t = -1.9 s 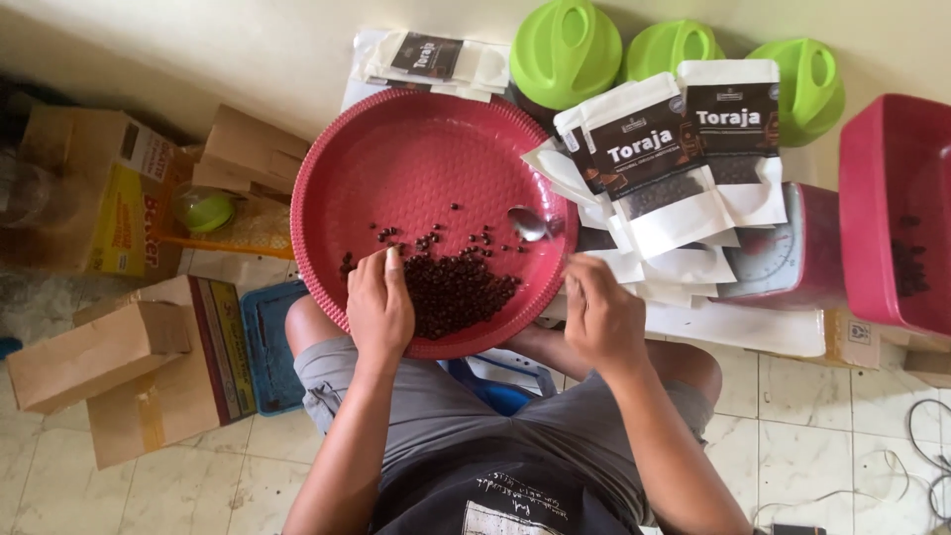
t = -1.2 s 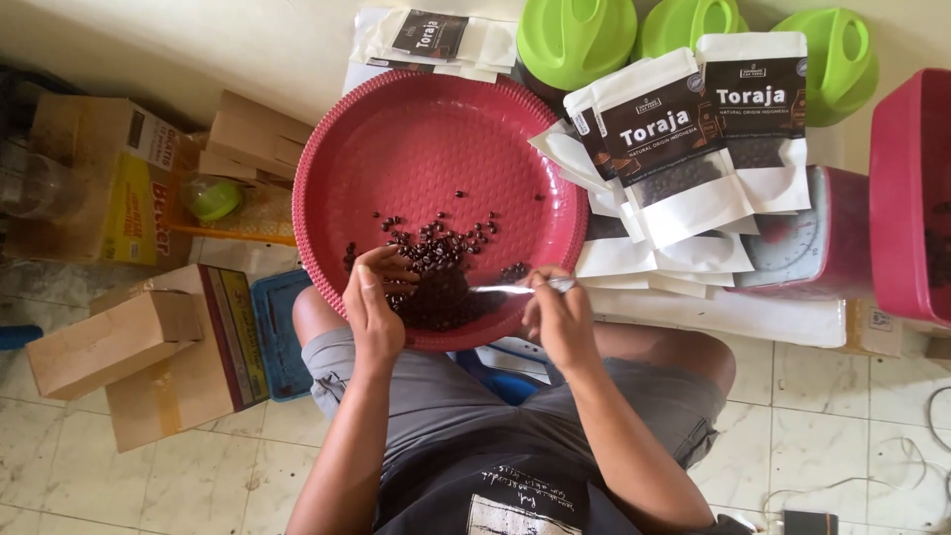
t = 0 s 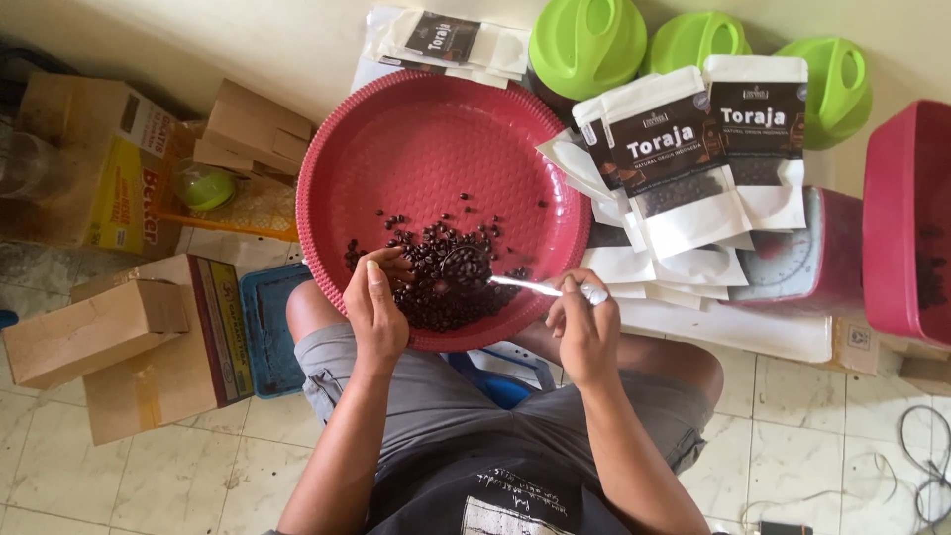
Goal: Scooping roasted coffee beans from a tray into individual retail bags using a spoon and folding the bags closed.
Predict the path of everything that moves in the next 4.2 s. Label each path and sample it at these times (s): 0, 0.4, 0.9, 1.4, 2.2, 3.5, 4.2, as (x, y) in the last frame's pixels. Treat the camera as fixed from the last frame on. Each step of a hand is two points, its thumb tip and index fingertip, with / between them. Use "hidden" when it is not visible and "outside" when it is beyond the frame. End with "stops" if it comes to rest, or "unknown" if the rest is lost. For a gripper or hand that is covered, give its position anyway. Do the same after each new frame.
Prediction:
metal spoon: (513, 281) (524, 277) (526, 272) (523, 280) (527, 271) (535, 264) (568, 269)
left hand: (368, 265)/(401, 252) (370, 264)/(402, 250) (372, 265)/(404, 253) (378, 264)/(408, 256) (384, 263)/(409, 257) (402, 259)/(415, 261) (404, 258)/(416, 260)
right hand: (570, 284)/(552, 296) (581, 280)/(560, 291) (580, 280)/(561, 291) (577, 282)/(559, 295) (580, 280)/(561, 291) (589, 273)/(569, 286) (633, 282)/(612, 293)

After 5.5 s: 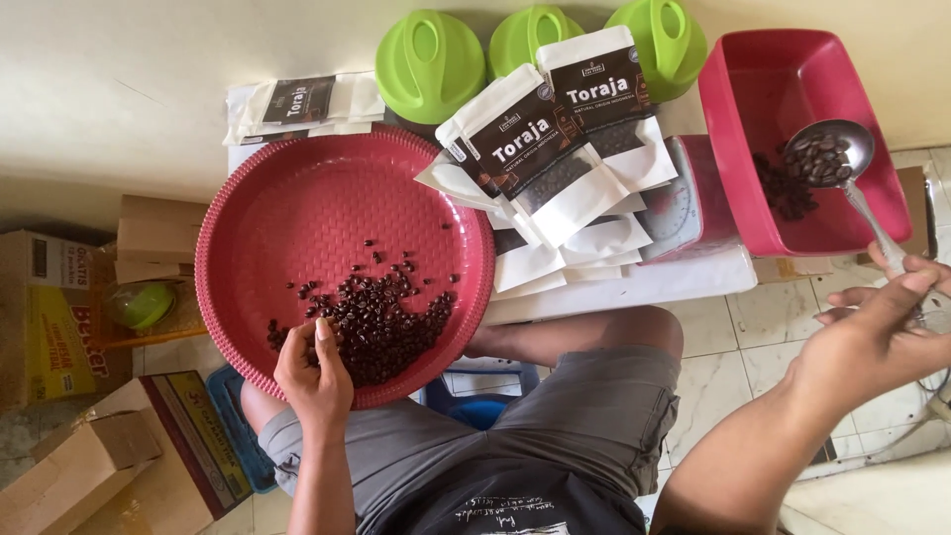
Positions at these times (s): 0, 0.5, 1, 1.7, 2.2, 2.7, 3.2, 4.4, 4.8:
metal spoon: (862, 205) (821, 212) (470, 255) (472, 286) (405, 339) (416, 323) (430, 307) (437, 299) (446, 285)
left hand: (319, 326)/(331, 330) (322, 324)/(332, 326) (316, 322)/(331, 324) (317, 320)/(331, 321) (313, 321)/(328, 322) (298, 330)/(324, 324) (301, 328)/(323, 327) (312, 323)/(329, 323) (315, 324)/(332, 324)
right hand: (932, 274)/(917, 273) (853, 301)/(862, 285) (523, 290)/(504, 287) (506, 300)/(498, 306) (429, 344)/(426, 347) (449, 315)/(443, 324) (476, 301)/(467, 313) (483, 288)/(473, 301) (493, 281)/(482, 293)

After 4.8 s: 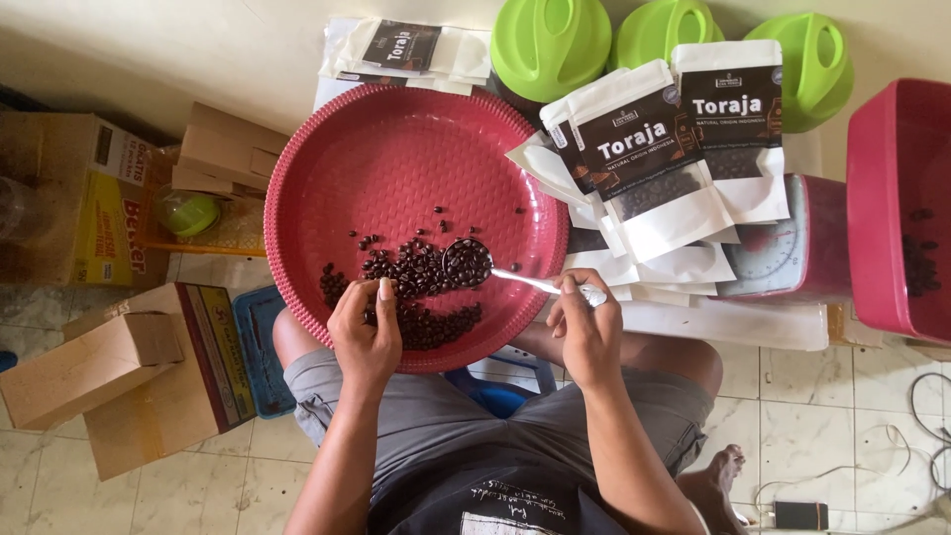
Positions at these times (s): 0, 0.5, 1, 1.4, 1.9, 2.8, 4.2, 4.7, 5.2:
metal spoon: (517, 276) (528, 273) (531, 267) (534, 271) (537, 270) (569, 275) (553, 251) (460, 277) (480, 297)
left hand: (380, 284)/(395, 287) (381, 283)/(396, 288) (382, 283)/(394, 288) (384, 283)/(396, 289) (382, 284)/(394, 287) (389, 282)/(400, 288) (380, 275)/(374, 264) (363, 289)/(391, 270) (390, 273)/(395, 267)
right hand: (569, 284)/(552, 293) (580, 280)/(562, 288) (585, 281)/(565, 290) (591, 279)/(571, 288) (593, 279)/(574, 288) (636, 288)/(613, 297) (602, 310)/(583, 302) (502, 304)/(485, 305) (514, 328)/(509, 324)

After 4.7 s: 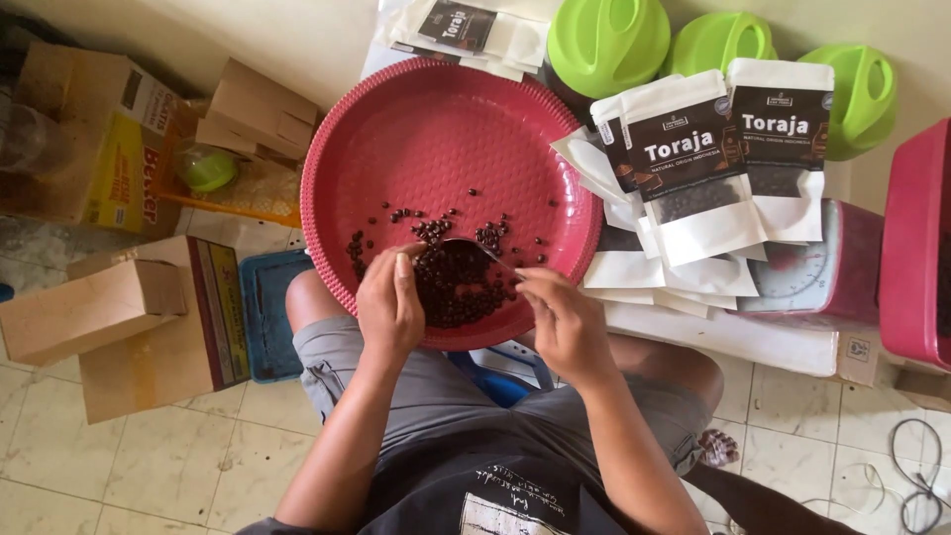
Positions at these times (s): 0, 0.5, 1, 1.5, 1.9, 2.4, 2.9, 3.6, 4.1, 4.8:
metal spoon: (495, 259) (509, 282) (499, 298) (536, 274) (537, 273) (540, 270) (549, 270) (564, 270) (573, 268) (583, 280)
left hand: (400, 258)/(426, 244) (425, 247)/(427, 242) (396, 269)/(429, 238) (393, 269)/(427, 248) (400, 267)/(432, 255) (402, 266)/(434, 258) stops
right hand: (533, 290)/(516, 289) (540, 316)/(534, 312) (542, 295)/(527, 303) (593, 282)/(576, 290) (591, 282)/(573, 290) (598, 281)/(579, 289) (604, 282)/(583, 289) (620, 284)/(600, 290) (629, 285)/(611, 288) (647, 291)/(625, 297)

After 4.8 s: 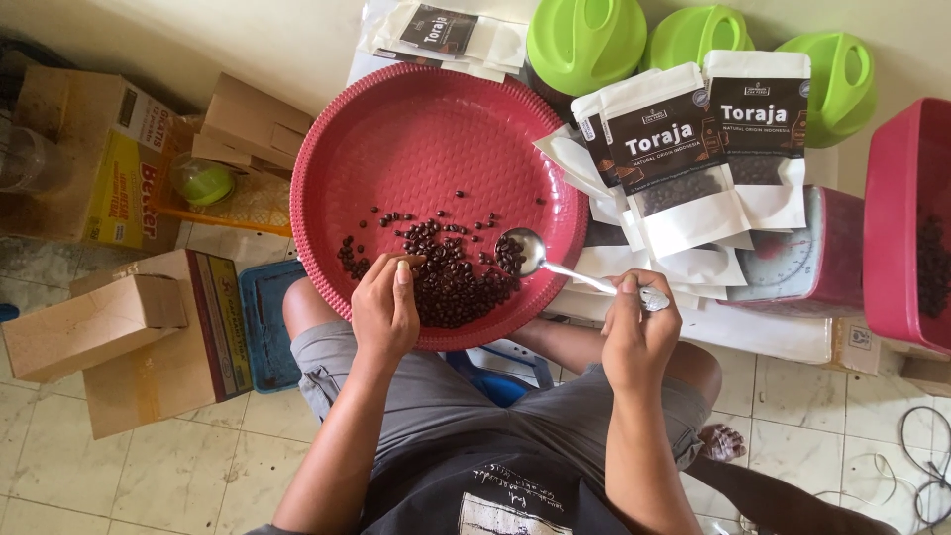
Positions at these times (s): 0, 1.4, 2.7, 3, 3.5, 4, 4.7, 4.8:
metal spoon: (569, 273) outside (508, 271) (519, 248) (510, 258) (530, 247) (535, 233) (534, 233)
round red tray: (438, 205) (438, 205) (414, 206) (419, 201) (415, 207) stops
left hand: (396, 267)/(426, 262) (407, 265)/(418, 279) (442, 247)/(434, 247) (448, 232)/(435, 235) (409, 231)/(404, 229) (297, 264)/(267, 249) stops
right hand: (632, 282)/(611, 289) outside (555, 246)/(544, 253) (558, 228)/(549, 234) (556, 238)/(543, 245) (575, 230)/(557, 237) (581, 218)/(564, 223) (580, 220)/(564, 224)

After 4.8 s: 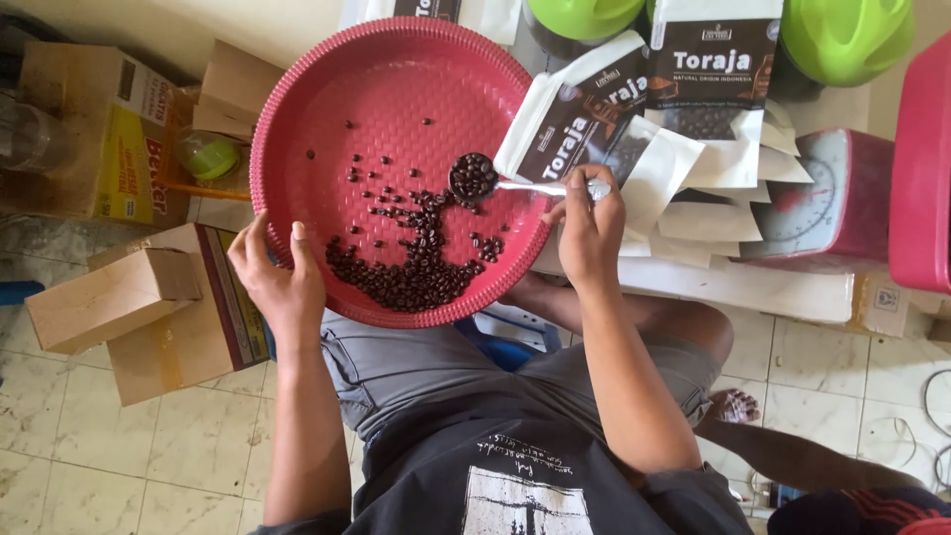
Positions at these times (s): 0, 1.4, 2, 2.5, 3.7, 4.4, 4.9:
metal spoon: (522, 184) (495, 187) (495, 187) (495, 187) (502, 204) (500, 178) (540, 202)
filled Toraja coffee pouch: (597, 150) (576, 152) (584, 152) (692, 111) stops
left hand: (298, 226)/(265, 211) (454, 230)/(424, 191) (458, 231)/(429, 189) (459, 232)/(429, 188) (459, 233)/(433, 190) (467, 266)/(434, 185) (470, 240)/(437, 167)
right hand: (579, 175)/(563, 181) (542, 195)/(556, 165) (581, 183)/(580, 145) (647, 163)/(687, 107) (537, 240)/(548, 221) (531, 175)/(525, 175) (600, 192)/(584, 202)

